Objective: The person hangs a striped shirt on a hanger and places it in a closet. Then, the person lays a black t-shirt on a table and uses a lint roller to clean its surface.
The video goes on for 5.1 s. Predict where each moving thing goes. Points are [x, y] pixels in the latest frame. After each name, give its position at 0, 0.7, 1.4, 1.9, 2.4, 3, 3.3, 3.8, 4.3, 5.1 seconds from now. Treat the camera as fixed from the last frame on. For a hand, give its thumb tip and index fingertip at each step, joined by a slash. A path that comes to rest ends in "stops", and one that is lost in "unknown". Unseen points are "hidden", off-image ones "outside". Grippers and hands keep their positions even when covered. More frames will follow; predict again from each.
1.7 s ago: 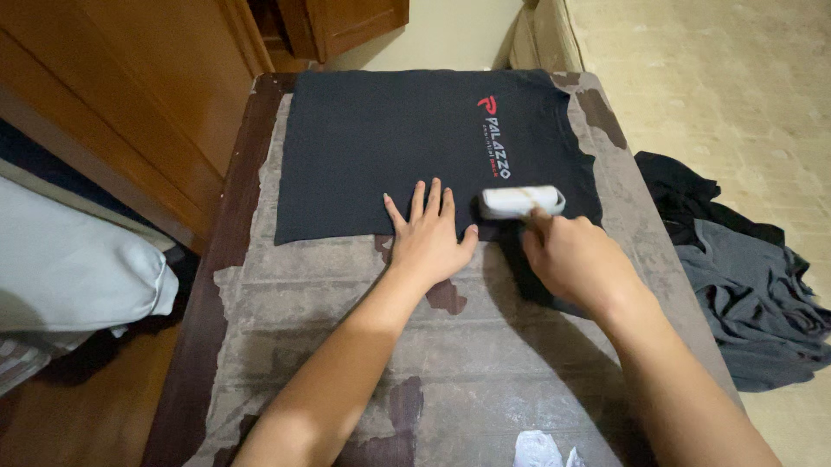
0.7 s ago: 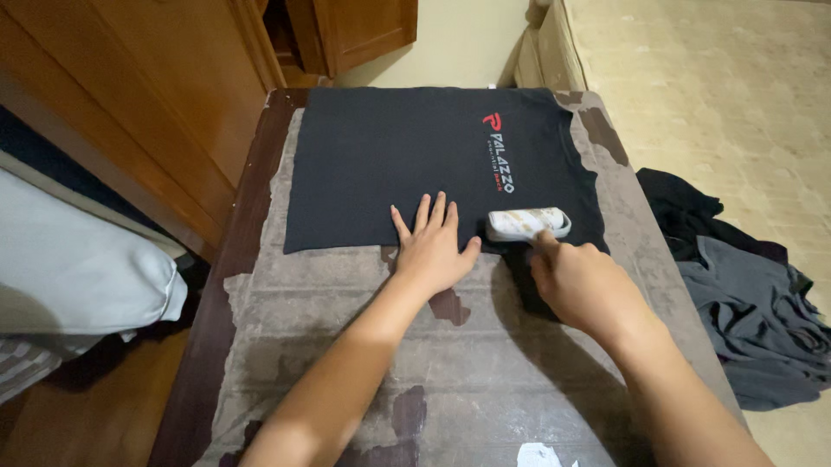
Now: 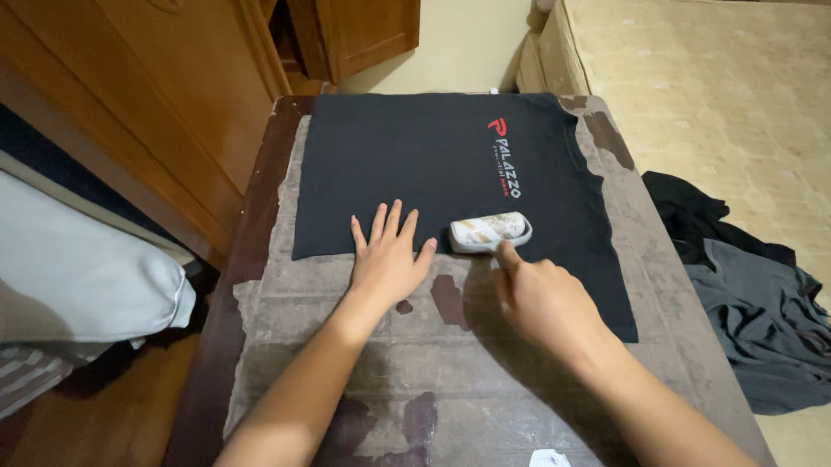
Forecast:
white lint roller with grey handle: [491, 237] [490, 221] [485, 199] [483, 188] [485, 197] [491, 239] [489, 232] [489, 236] [461, 239] [454, 204]
left hand: [431, 243]/[411, 209] [434, 245]/[411, 211] [435, 243]/[412, 210] [437, 243]/[414, 211] [436, 243]/[414, 210] [433, 242]/[411, 208] [432, 242]/[411, 208] [408, 227]/[391, 202] [403, 229]/[379, 199] [404, 230]/[378, 198]
right hand: [502, 273]/[506, 244] [498, 240]/[508, 247] [491, 225]/[495, 214] [486, 216]/[494, 204] [488, 226]/[499, 222] [501, 264]/[511, 268] [493, 256]/[508, 262] [497, 255]/[513, 268] [464, 266]/[475, 258] [456, 229]/[468, 224]

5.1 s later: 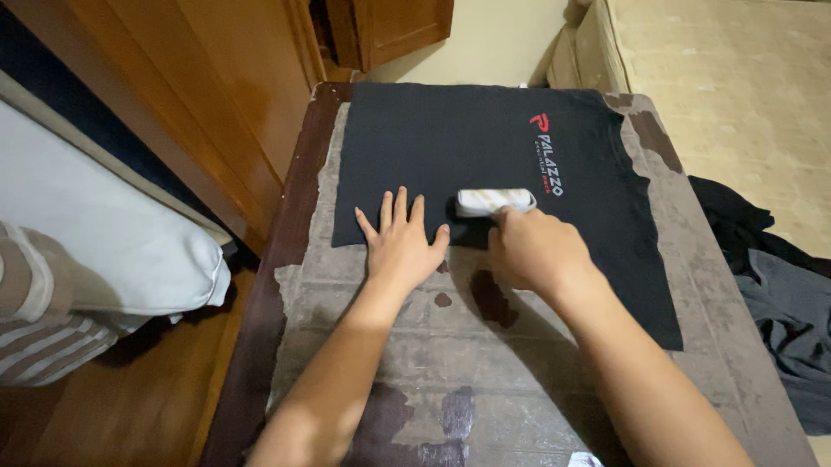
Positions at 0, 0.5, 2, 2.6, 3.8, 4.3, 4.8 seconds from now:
white lint roller with grey handle: [495, 205] [494, 191] [499, 232] [478, 220] [464, 199] [461, 190] [462, 210]
left hand: [442, 230]/[416, 196] [442, 229]/[416, 196] [442, 228]/[416, 196] [414, 217]/[396, 192] [416, 218]/[391, 188] stops
right hand: [497, 231]/[508, 226] [493, 217]/[505, 214] [499, 259]/[512, 262] [477, 251]/[492, 246] [459, 228]/[474, 220] [454, 222]/[470, 213] [451, 245]/[471, 218]

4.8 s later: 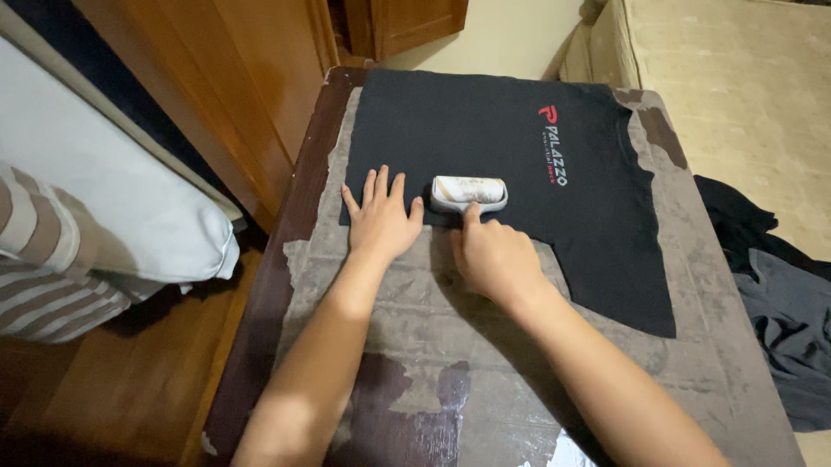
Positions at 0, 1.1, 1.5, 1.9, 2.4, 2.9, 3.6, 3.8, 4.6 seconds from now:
white lint roller with grey handle: [469, 197] [430, 214] [411, 228] [412, 218] [414, 192] [418, 173] [416, 206] [416, 198] [412, 220]
left hand: [416, 203]/[397, 175] [438, 274]/[421, 221] [418, 286]/[398, 232] [419, 272]/[399, 221] [418, 237]/[406, 199] [426, 214]/[408, 177] [420, 259]/[401, 210] [419, 252]/[402, 205] [412, 269]/[397, 220]
right hand: [456, 231]/[477, 206] [508, 221]/[504, 205] [467, 264]/[463, 231] stops

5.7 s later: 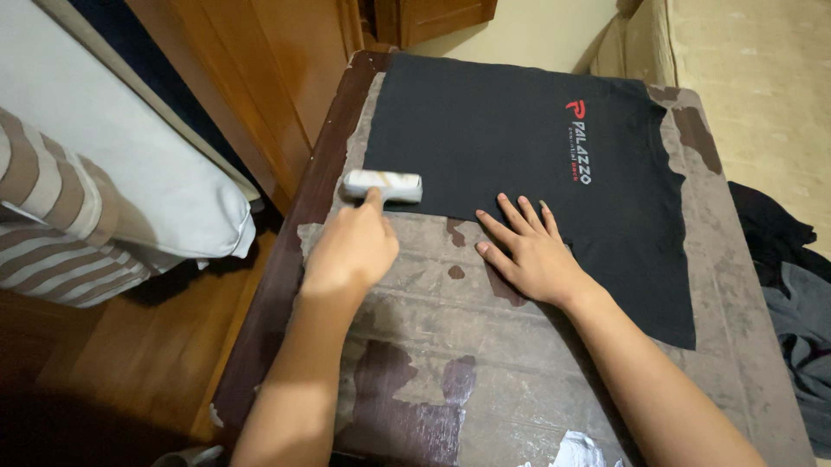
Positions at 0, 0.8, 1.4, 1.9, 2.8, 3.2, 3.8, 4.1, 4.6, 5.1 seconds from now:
white lint roller with grey handle: [382, 188] [385, 164] [387, 152] [382, 170] [474, 219] [518, 297] [516, 299] [516, 299] [516, 299] [502, 208]
left hand: [381, 219]/[370, 186] [385, 195]/[374, 162] [388, 191]/[376, 158] [381, 210]/[370, 178] [430, 252]/[435, 229] [464, 306]/[479, 282] [372, 218]/[381, 196] [364, 206]/[368, 209] [452, 287]/[454, 252] [470, 220]/[472, 200]
right hand: [482, 247]/[480, 214] [480, 249]/[479, 216] [481, 248]/[480, 215] [481, 248]/[481, 215] [556, 206]/[560, 177] [589, 230]/[602, 205] [625, 336]/[635, 300] [630, 319]/[637, 301] [637, 327]/[643, 314] [608, 237]/[615, 229]

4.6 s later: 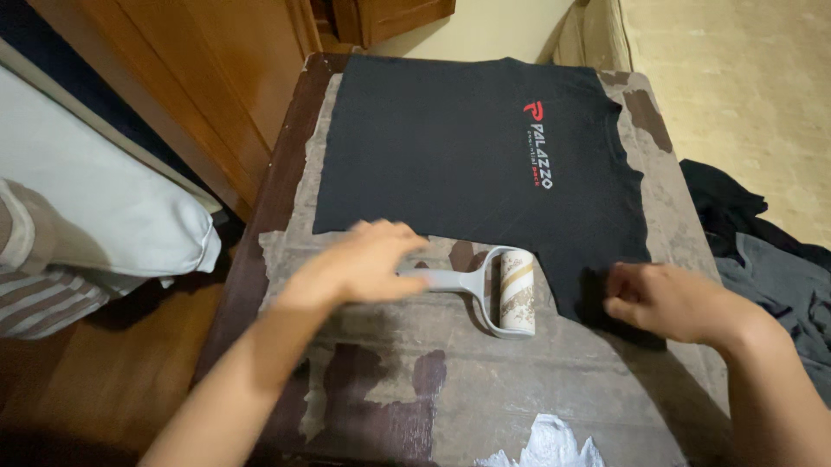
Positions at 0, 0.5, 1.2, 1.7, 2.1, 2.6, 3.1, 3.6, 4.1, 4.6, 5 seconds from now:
white lint roller with grey handle: [491, 287] [470, 198] [469, 191] [469, 191] [466, 238] [523, 204] [584, 188] [616, 165] [615, 158] [621, 174] [629, 188]
black Palazzo t-shirt: [479, 154] [479, 154] [479, 154] [482, 177] stops
left hand: [423, 281]/[424, 245] [438, 212]/[439, 192] [349, 232]/[354, 210] [330, 263]/[338, 252] [443, 248]/[443, 215] [508, 227]/[526, 215] [489, 244]/[483, 209] stops
right hand: [605, 307]/[611, 293] [574, 220]/[580, 212] [601, 328]/[605, 298] [626, 380]/[626, 359] [561, 297]/[560, 293] [532, 227]/[532, 230] [616, 225]/[630, 190] [637, 191]/[640, 181] [640, 187]/[639, 170] [653, 193]/[653, 183] [666, 205]/[664, 200]

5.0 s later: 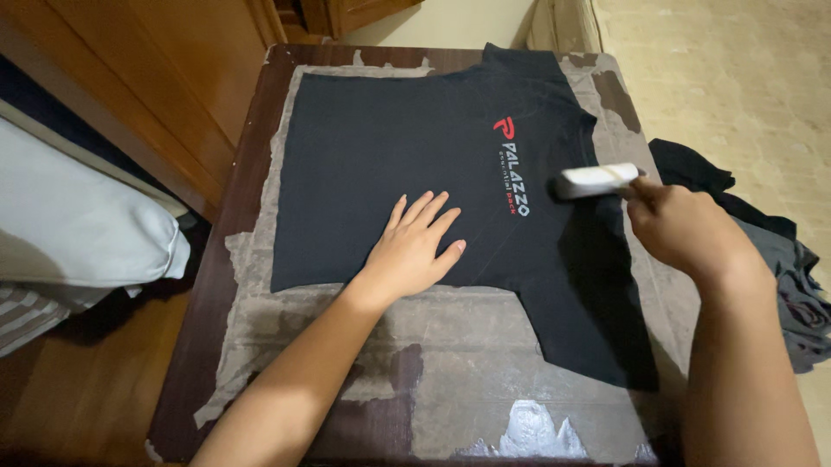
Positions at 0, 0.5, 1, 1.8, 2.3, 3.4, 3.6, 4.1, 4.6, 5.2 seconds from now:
white lint roller with grey handle: [601, 182] [600, 181] [560, 191] [544, 154] [549, 165] [553, 175] [541, 188] [510, 178] [505, 154] [510, 164]
right hand: [636, 198]/[635, 192] [631, 202]/[631, 188] [592, 212]/[588, 200] [552, 187]/[562, 170] [557, 195]/[566, 188] [559, 210]/[565, 196] [556, 219]/[561, 205] [515, 211]/[524, 199] [509, 182]/[518, 169] [516, 189]/[523, 186]

